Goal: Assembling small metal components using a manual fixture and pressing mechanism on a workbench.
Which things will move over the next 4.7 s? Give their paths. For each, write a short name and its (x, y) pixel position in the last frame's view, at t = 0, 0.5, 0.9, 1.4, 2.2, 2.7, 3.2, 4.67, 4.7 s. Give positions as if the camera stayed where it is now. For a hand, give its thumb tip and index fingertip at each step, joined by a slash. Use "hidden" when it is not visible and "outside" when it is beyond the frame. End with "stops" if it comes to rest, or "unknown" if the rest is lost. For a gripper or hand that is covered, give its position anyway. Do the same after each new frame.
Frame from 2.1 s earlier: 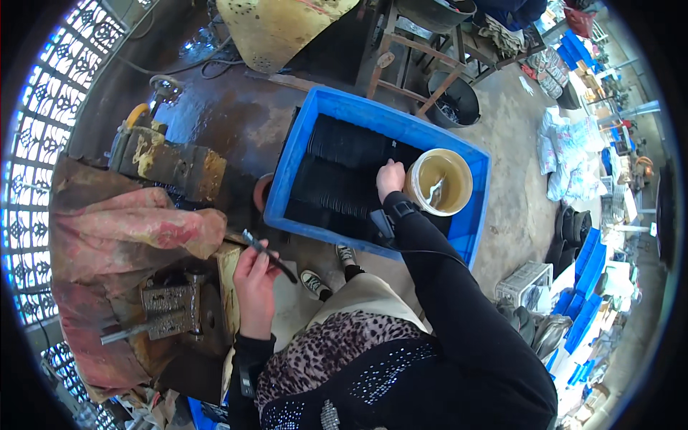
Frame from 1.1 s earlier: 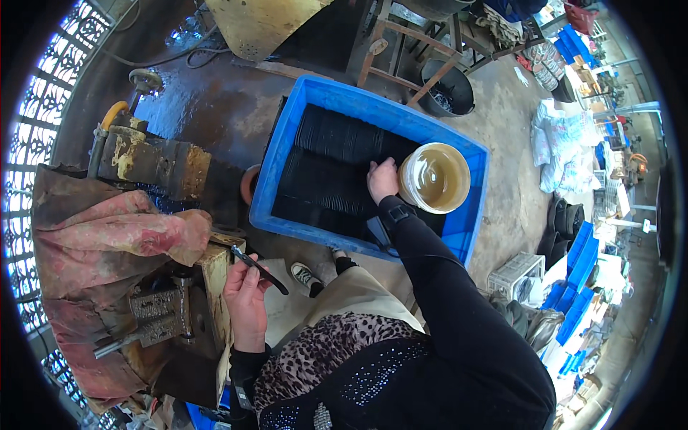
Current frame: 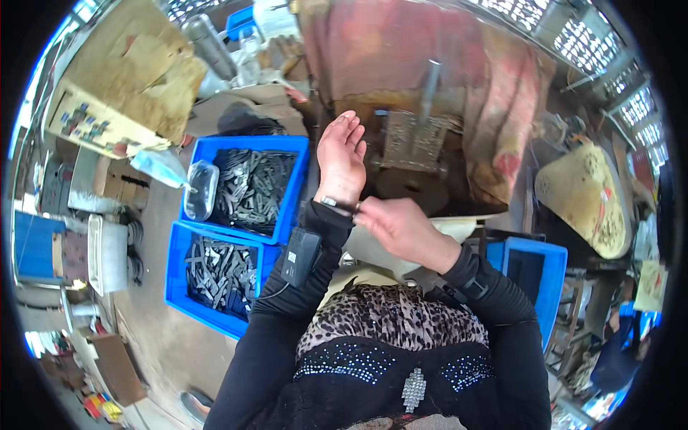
small black toothbrush: (353, 210) (303, 180) (335, 196) (349, 207) (369, 172) (364, 172) (348, 207) hidden hidden
left hand: (343, 121)/(347, 115) (280, 114)/(283, 109) (313, 106)/(314, 104) (330, 106)/(331, 103) (350, 117)/(351, 115) (352, 115)/(352, 112) (346, 119)/(347, 117) (373, 131)/(376, 134) (370, 128)/(373, 132)
right hand: (364, 218)/(368, 213) (309, 201)/(320, 196) (345, 200)/(352, 196) (362, 196)/(370, 193) (367, 190)/(377, 189) (366, 190)/(374, 191) (352, 217)/(364, 213) (357, 127)/(358, 117) (359, 127)/(359, 117)

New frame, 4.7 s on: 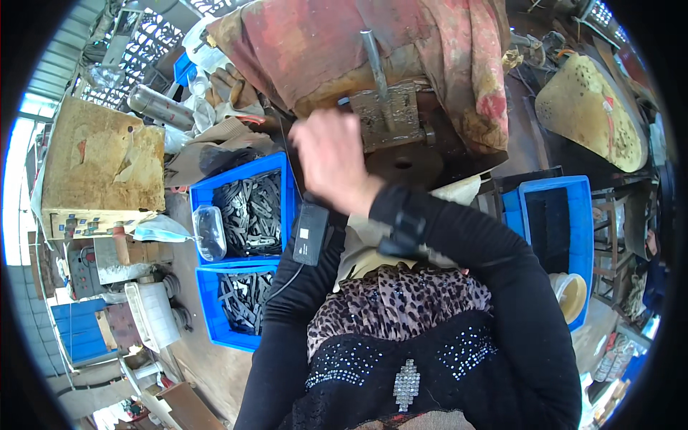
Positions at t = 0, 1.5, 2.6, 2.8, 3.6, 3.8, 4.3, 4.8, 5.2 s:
small black toothbrush: hidden (359, 22) (422, 240) (424, 250) (422, 123) (407, 116) (399, 120) (346, 130) (354, 128)
hinged metal fixture plate with lever handle: (387, 116) (384, 113) (405, 153) (409, 159) (423, 149) stops
left hand: (339, 119)/(345, 121) (357, 159)/(357, 155) (358, 153)/(357, 150) (362, 154)/(359, 157) (388, 154)/(377, 157) (329, 122)/(327, 131) (314, 112)/(323, 123) (337, 104)/(331, 115) (334, 97)/(330, 109)
right hand: (313, 130)/(309, 120) (358, 25)/(373, 24) (430, 239)/(424, 228) (429, 248)/(424, 238) (412, 119)/(405, 124) (394, 109)/(389, 110) (387, 114)/(386, 111) (332, 134)/(327, 133) (340, 132)/(334, 131)

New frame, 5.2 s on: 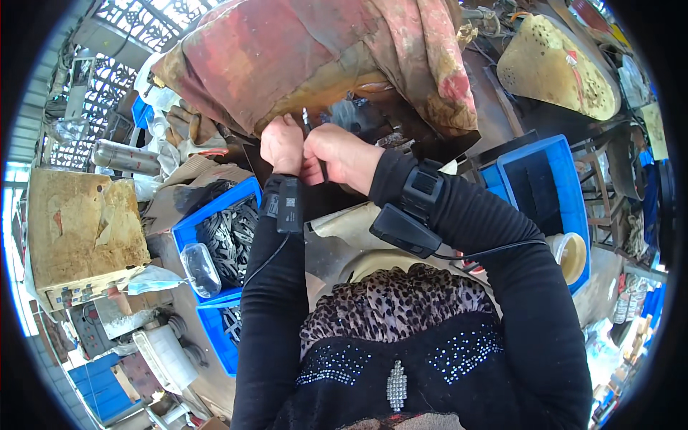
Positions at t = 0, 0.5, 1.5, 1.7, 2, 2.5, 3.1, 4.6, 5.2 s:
small black toothbrush: (314, 144) (311, 143) (319, 133) (389, 165) (426, 208) (412, 199) (423, 200) (421, 236) (414, 243)
hinged metal fixture plate with lever handle: (391, 146) (391, 146) (391, 146) (391, 146) (375, 161) (370, 162) (383, 160) (371, 163) (370, 165)
left hand: (289, 115)/(288, 128) (274, 104)/(270, 117) (269, 106)/(268, 115) (261, 160)/(260, 157) (229, 245)/(228, 240) (247, 241)/(247, 237) (245, 237)/(244, 230) (335, 154)/(342, 146) (329, 167)/(341, 156)
right hand: (301, 152)/(294, 152) (292, 159)/(287, 165) (323, 148)/(320, 146) (386, 178)/(388, 172) (412, 223)/(407, 211) (411, 212)/(399, 204) (422, 214)/(409, 204) (411, 252)/(406, 236) (411, 256)/(406, 239)

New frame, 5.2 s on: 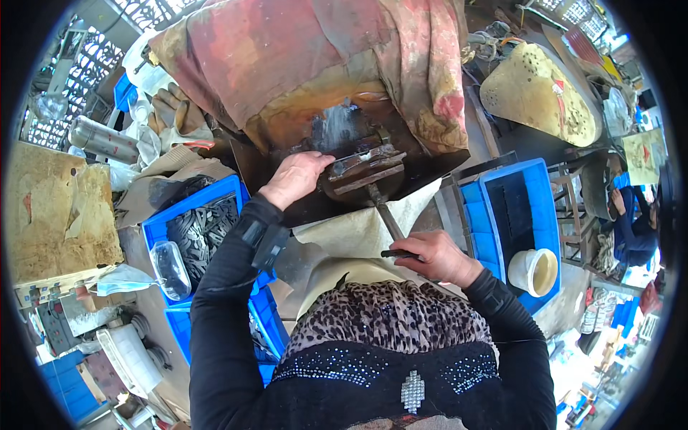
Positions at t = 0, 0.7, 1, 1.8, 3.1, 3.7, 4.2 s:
small black toothbrush: (404, 254) (370, 47) (354, 31) (362, 25) (278, 109) (163, 108) (171, 105)
hinged metal fixture plate with lever handle: (365, 173) (324, 135) (325, 132) (329, 132) (394, 136) stops
flat curved gray metal blade: hidden hidden hidden (219, 246) (270, 87) (201, 108) (209, 110)
left hand: (320, 171)/(333, 161) (219, 232)/(217, 230) (235, 223)/(230, 225) (219, 251)/(220, 246) (268, 109)/(284, 101) (162, 97)/(171, 91) (172, 96)/(181, 90)
right hand: (401, 266)/(396, 250) (352, 62)/(351, 58) (343, 43)/(342, 43) (347, 36)/(350, 32) (295, 135)/(288, 110) (303, 258)/(272, 267) (301, 237)/(267, 248)

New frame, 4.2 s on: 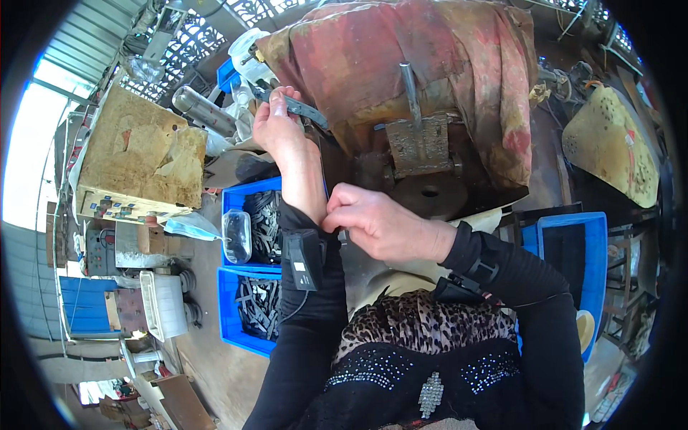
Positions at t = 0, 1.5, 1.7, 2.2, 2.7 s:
small black toothbrush: (271, 99) (274, 111) (281, 110) (294, 112) (348, 137)
flat curved gray metal blade: (301, 109) (304, 124) (312, 123) (319, 128) (342, 105)
left hand: (272, 92)/(280, 89) (284, 106)/(294, 105) (289, 106)/(300, 105) (294, 105)/(305, 108) (349, 136)/(356, 125)
right hand: (352, 221)/(322, 220) (354, 236)/(330, 238) (343, 217)/(337, 205) (323, 215)/(342, 196) (367, 153)/(362, 126)

